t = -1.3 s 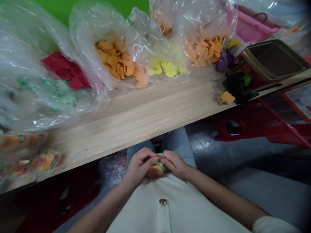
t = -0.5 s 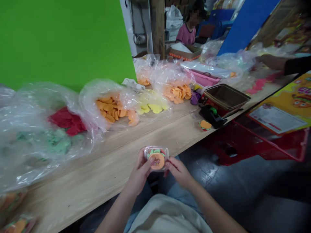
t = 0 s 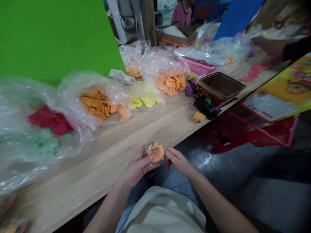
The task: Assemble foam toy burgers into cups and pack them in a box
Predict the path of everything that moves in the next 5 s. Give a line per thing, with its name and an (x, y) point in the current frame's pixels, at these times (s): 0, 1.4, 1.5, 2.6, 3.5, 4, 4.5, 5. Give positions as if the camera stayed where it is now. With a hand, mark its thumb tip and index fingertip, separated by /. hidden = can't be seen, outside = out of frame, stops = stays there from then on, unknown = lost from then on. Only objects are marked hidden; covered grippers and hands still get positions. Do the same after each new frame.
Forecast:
foam toy burger in clear cup: (155, 153) (153, 142) (153, 140) (137, 142) (119, 140) stops
foam toy burger in clear cup: (199, 117) (199, 117) (199, 117) (199, 117) (199, 117) (160, 131) (156, 135) (159, 163)
clear plastic cup lid: (183, 112) (183, 112) (183, 112) (183, 112) (188, 108) (166, 118) (153, 133) (153, 164)
left hand: (153, 155)/(154, 145) (154, 143)/(152, 138) (154, 142)/(152, 138) (135, 148)/(131, 139) (126, 153)/(122, 150) (153, 134)/(155, 135) (149, 131)/(150, 135) (149, 158)/(150, 161)

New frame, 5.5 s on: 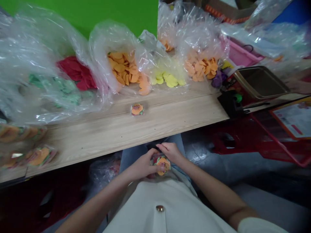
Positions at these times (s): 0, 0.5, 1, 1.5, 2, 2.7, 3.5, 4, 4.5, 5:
foam toy burger in clear cup: (162, 165) (162, 146) (160, 154) (159, 141) (159, 147) (158, 169) (161, 168) (162, 166) (160, 170) (159, 167)
clear plastic cup lid: (162, 164) (163, 145) (162, 153) (161, 139) (160, 145) (159, 167) (161, 166) (162, 164) (161, 168) (160, 166)
left hand: (162, 165)/(161, 156) (164, 151)/(160, 140) (163, 156)/(160, 146) (161, 141)/(155, 132) (150, 139)/(155, 137) (158, 155)/(157, 158) (159, 155)/(159, 155) (156, 157)/(156, 159) (159, 161)/(164, 159) (158, 156)/(162, 156)
right hand: (158, 145)/(163, 154) (171, 135)/(168, 144) (163, 137)/(164, 147) (172, 134)/(166, 140) (171, 141)/(167, 149) (166, 160)/(169, 168) (161, 154)/(167, 161) (167, 155)/(171, 163) (166, 161)/(171, 168) (165, 156)/(167, 164)

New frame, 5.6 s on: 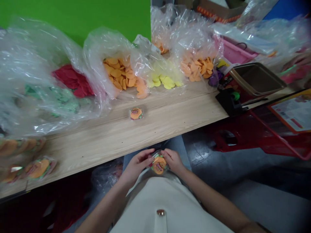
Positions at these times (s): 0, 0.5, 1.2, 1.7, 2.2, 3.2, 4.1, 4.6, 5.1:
foam toy burger in clear cup: (159, 164) (161, 142) (159, 174) (158, 162) (151, 156) (159, 179) (158, 173) (157, 173) (159, 164)
clear plastic cup lid: (159, 164) (161, 142) (159, 174) (158, 162) (151, 156) (159, 179) (158, 173) (157, 173) (159, 164)
left hand: (154, 159)/(155, 154) (152, 144)/(151, 135) (153, 164)/(157, 162) (151, 153)/(155, 152) (154, 158)/(153, 148) (158, 165)/(156, 167) (154, 163)/(154, 164) (151, 164)/(151, 165) (151, 158)/(150, 160)
right hand: (162, 152)/(166, 160) (170, 132)/(166, 139) (157, 159)/(164, 163) (165, 149)/(169, 157) (160, 148)/(163, 153) (161, 169)/(168, 173) (164, 161)/(167, 168) (164, 164)/(167, 170) (166, 156)/(168, 162)

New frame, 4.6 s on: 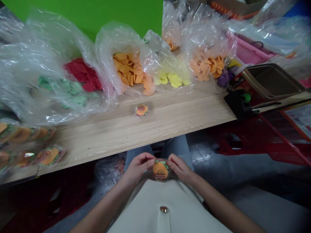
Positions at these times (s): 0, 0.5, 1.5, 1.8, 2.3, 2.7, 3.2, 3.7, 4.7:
foam toy burger in clear cup: (160, 170) (163, 161) (154, 168) (153, 165) (154, 170) (157, 169) (157, 170) (158, 175) (158, 169)
clear plastic cup lid: (160, 170) (163, 161) (154, 168) (153, 165) (154, 170) (157, 169) (157, 170) (158, 175) (158, 169)
left hand: (156, 161)/(155, 161) (155, 154)/(154, 156) (157, 157)/(159, 158) (149, 155)/(150, 155) (151, 159)/(153, 158) (155, 157)/(155, 158) (154, 158)/(154, 160) (153, 164)/(154, 162) (154, 158)/(153, 160)
right hand: (168, 162)/(171, 167) (170, 154)/(172, 160) (162, 161)/(165, 168) (164, 160)/(166, 166) (162, 161)/(165, 166) (163, 160)/(167, 165) (159, 157)/(163, 162) (153, 162)/(162, 164) (162, 155)/(166, 161)

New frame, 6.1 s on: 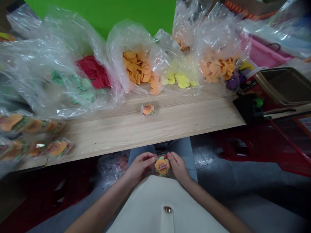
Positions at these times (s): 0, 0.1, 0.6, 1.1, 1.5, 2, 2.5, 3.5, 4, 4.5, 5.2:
foam toy burger in clear cup: (162, 165) (162, 165) (161, 162) (161, 169) (157, 168) (159, 168) (158, 170) (170, 155) (189, 125) (195, 126) (192, 126)
clear plastic cup lid: (162, 165) (162, 165) (161, 162) (161, 169) (157, 168) (159, 168) (158, 170) (170, 155) (189, 124) (194, 125) (191, 125)
left hand: (156, 158)/(156, 158) (156, 158)/(156, 158) (157, 153)/(158, 154) (158, 157)/(160, 158) (161, 155)/(162, 156) (153, 160)/(153, 157) (152, 161)/(153, 160) (167, 158)/(167, 144) (187, 127)/(185, 118) (190, 125)/(191, 116) (186, 124)/(190, 118)
right hand: (169, 154)/(171, 163) (169, 155)/(171, 164) (170, 153)/(170, 160) (168, 157)/(172, 166) (166, 162)/(170, 169) (167, 162)/(170, 170) (168, 165)/(170, 173) (177, 150)/(178, 158) (270, 110)/(263, 112) (267, 110)/(262, 114) (274, 118)/(272, 121)

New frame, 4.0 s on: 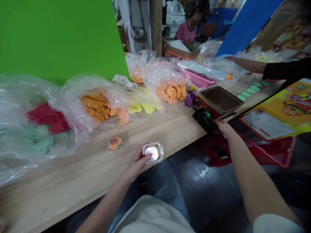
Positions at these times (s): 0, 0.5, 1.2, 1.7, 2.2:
foam toy burger in clear cup: (153, 153) (157, 153) (159, 151) (151, 143) (137, 150)
clear plastic cup lid: (153, 152) (156, 152) (159, 150) (151, 143) (137, 149)
left hand: (151, 156)/(150, 145) (151, 154)/(154, 143) (153, 151)/(156, 143) (149, 145)/(147, 139) (134, 156)/(132, 146)
right hand: (216, 119)/(214, 121) (215, 120)/(214, 123) (221, 126)/(221, 128) (166, 154)/(168, 140) (147, 160)/(150, 146)

